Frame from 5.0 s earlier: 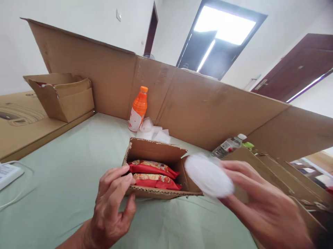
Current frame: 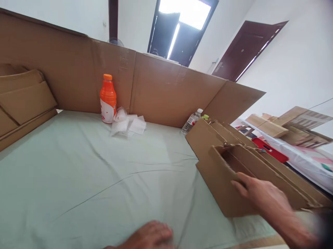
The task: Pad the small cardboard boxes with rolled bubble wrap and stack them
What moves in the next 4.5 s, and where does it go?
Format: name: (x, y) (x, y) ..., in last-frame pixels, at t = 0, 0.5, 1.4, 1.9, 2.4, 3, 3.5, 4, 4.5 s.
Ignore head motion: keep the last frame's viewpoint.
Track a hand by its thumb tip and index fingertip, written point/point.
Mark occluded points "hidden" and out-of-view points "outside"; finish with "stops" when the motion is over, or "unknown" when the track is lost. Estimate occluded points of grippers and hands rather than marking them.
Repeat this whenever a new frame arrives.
cardboard box with red and beige snack packs: (242, 183) (128, 172) (115, 148) (117, 149) (118, 144) stops
bubble wrap piece: hidden hidden hidden (151, 123) (154, 189) (151, 188) (147, 195) (144, 201) (147, 210)
left hand: outside/(172, 240) (98, 199)/(94, 174) (101, 165)/(92, 157) (100, 164)/(92, 154) (113, 225)/(119, 191) (141, 206)/(144, 185) (137, 201)/(143, 187) (133, 199)/(138, 185) (131, 209)/(142, 191)
right hand: (233, 180)/(235, 183) (182, 193)/(177, 179) unknown

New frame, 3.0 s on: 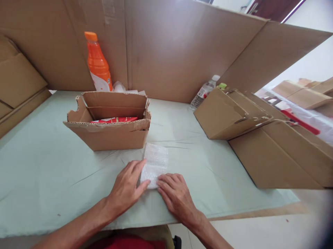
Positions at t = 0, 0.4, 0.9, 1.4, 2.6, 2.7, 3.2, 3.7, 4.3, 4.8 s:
cardboard box with red and beige snack packs: (112, 124) (112, 124) (112, 124) (112, 124) (112, 124) (112, 124) (139, 128) (56, 106) (47, 84) (44, 89)
bubble wrap piece: (155, 166) (151, 172) (148, 177) (149, 186) (109, 122) (109, 122) (138, 133) hidden hidden hidden
left hand: (144, 182)/(147, 163) (140, 177)/(146, 165) (136, 175)/(141, 163) (133, 185)/(142, 169) (83, 137)/(46, 121) (81, 136)/(51, 120) (113, 159)/(100, 138) (53, 134)/(27, 123) (54, 109)/(42, 103) (58, 116)/(46, 111)
right hand: (161, 188)/(157, 186) (162, 192)/(157, 185) (155, 175)/(154, 166) (159, 185)/(158, 183) (133, 100)/(132, 102) (151, 102)/(151, 104) (152, 142)/(156, 141) (86, 114)/(89, 100) (61, 112)/(66, 99) (68, 134)/(70, 125)

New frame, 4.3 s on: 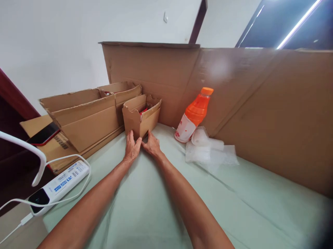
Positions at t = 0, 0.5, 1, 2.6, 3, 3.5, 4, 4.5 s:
cardboard box with white carton: outside outside hidden (217, 208) (228, 213) (197, 197) (192, 197) (192, 197)
bubble wrap piece: hidden hidden hidden hidden (209, 139) outside outside outside
left hand: (139, 138)/(133, 130) (139, 147)/(133, 138) unknown
right hand: (140, 141)/(147, 130) (139, 168)/(142, 158) outside (246, 174)/(238, 175) (219, 136)/(215, 135) outside outside outside

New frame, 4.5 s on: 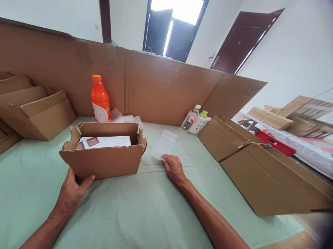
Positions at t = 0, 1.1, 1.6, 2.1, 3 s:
bubble wrap piece: (164, 146) (155, 195) (154, 195) (151, 205) (144, 198)
left hand: (92, 172)/(81, 162) (138, 216)/(145, 187) (137, 217)/(147, 196) (137, 227)/(149, 205) (130, 209)/(123, 184)
right hand: (164, 161)/(159, 158) (170, 214)/(165, 195) (164, 223)/(159, 212) (160, 235)/(155, 221) (151, 210)/(148, 205)

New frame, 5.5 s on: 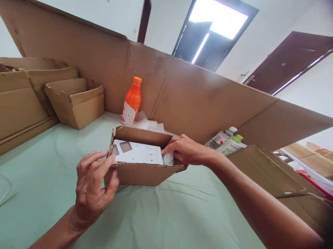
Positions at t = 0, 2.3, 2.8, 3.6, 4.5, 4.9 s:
cardboard box with white carton: (146, 158) (36, 128) stops
cardboard box with white carton: (302, 218) (302, 218) (253, 225) (164, 237) (144, 165) (147, 166)
right hand: (179, 152)/(164, 157) (88, 200)/(89, 185) unknown

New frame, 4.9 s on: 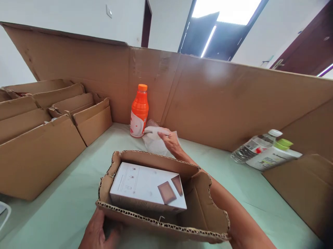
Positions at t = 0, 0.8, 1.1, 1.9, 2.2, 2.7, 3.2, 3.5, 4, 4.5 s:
cardboard box with white carton: (159, 197) (149, 216) (149, 216) (149, 216) (149, 216) (149, 216) (149, 216) (149, 216) (153, 218) (150, 217)
bubble wrap piece: (156, 135) outside outside outside outside outside outside outside (191, 196) (184, 186)
small curled bubble wrap piece: hidden (222, 210) (222, 220) stops
left hand: (115, 219)/(114, 199) outside outside outside outside outside outside outside (112, 228)/(93, 228) (113, 232)/(90, 242)
right hand: (157, 134)/(153, 132) outside outside outside outside outside outside outside (199, 190)/(190, 191) (190, 189)/(178, 173)

